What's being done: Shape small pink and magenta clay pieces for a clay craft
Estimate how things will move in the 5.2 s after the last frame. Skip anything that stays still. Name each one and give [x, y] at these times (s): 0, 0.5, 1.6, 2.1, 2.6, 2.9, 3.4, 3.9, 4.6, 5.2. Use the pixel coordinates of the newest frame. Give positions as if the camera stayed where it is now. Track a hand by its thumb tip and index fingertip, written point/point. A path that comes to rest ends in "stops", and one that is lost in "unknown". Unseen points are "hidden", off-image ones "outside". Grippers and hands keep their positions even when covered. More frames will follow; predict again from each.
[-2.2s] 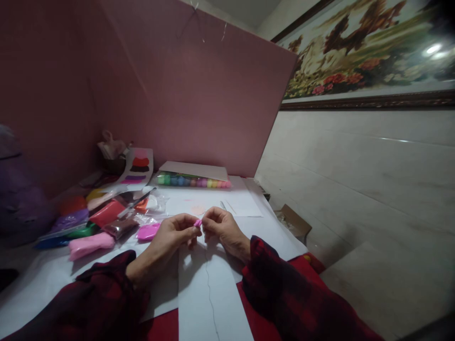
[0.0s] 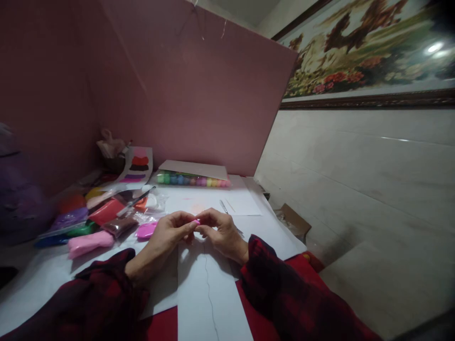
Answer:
left hand: [202, 220]/[197, 223] [200, 220]/[197, 227] [204, 221]/[202, 223] [201, 221]/[197, 228] [202, 222]/[196, 224] [203, 225]/[200, 218] [202, 218]/[198, 228] [200, 219]/[198, 225] [204, 226]/[205, 218] [199, 218]/[200, 225]
right hand: [196, 227]/[197, 223] [197, 227]/[198, 226] [201, 216]/[202, 216] [196, 229]/[198, 224] [197, 222]/[201, 221] [202, 216]/[203, 219] [198, 222]/[197, 218] [197, 226]/[199, 226] [203, 218]/[204, 225] [197, 226]/[197, 220]

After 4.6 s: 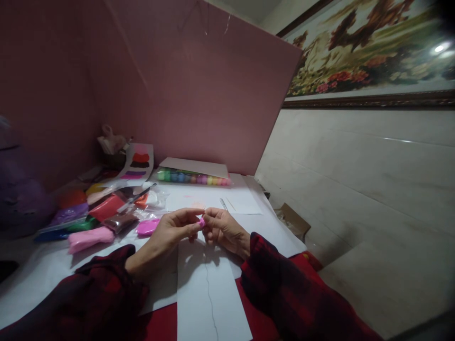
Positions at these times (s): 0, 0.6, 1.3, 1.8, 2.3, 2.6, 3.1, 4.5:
left hand: [204, 223]/[206, 215] [200, 215]/[200, 222] [205, 222]/[200, 219] [205, 220]/[201, 223] [201, 217]/[199, 220] [202, 221]/[197, 222] [206, 225]/[205, 220] [202, 223]/[199, 220]
right hand: [203, 215]/[205, 222] [198, 223]/[198, 218] [203, 213]/[205, 217] [203, 213]/[202, 214] [198, 223]/[199, 221] [198, 221]/[201, 220] [202, 214]/[202, 220] [203, 213]/[205, 217]

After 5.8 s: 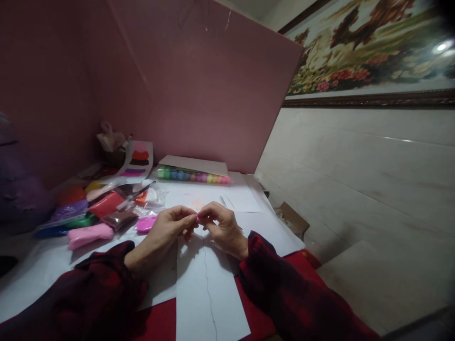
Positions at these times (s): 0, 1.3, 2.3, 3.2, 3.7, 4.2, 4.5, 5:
left hand: [201, 215]/[198, 218] [204, 225]/[193, 224] [201, 217]/[197, 220] [201, 212]/[197, 224] [201, 214]/[198, 221] [204, 222]/[202, 217] [202, 219]/[199, 219] [200, 213]/[197, 217]
right hand: [198, 219]/[199, 219] [195, 219]/[199, 222] [197, 217]/[202, 218] [196, 219]/[199, 217] [197, 221]/[199, 220] [201, 214]/[201, 222] [203, 208]/[202, 214] [197, 219]/[199, 218]

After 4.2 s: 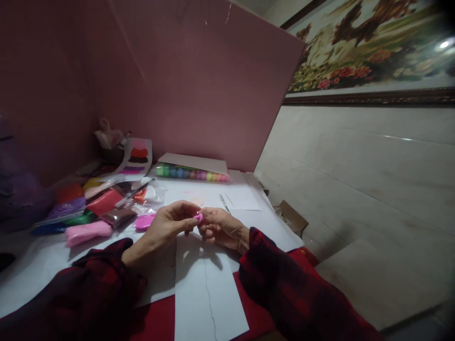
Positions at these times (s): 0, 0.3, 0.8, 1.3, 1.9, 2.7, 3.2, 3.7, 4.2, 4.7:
left hand: [203, 220]/[202, 215] [202, 217]/[198, 217] [199, 211]/[197, 214] [202, 215]/[197, 216] [203, 217]/[199, 217] [203, 217]/[198, 216] [203, 220]/[201, 219] [201, 214]/[197, 220] [203, 218]/[197, 218] [204, 219]/[203, 217]

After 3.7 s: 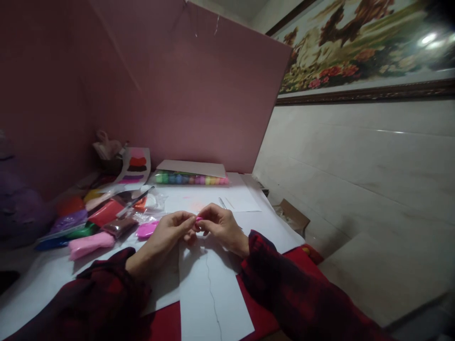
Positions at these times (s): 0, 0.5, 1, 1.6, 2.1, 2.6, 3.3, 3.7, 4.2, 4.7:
right hand: [197, 223]/[199, 221] [197, 220]/[200, 220] [199, 216]/[201, 222] [196, 217]/[197, 218] [195, 223]/[196, 220] [196, 224]/[198, 223] [199, 216]/[202, 216] [201, 213]/[204, 217] [196, 223]/[197, 222] [202, 221]/[199, 224]

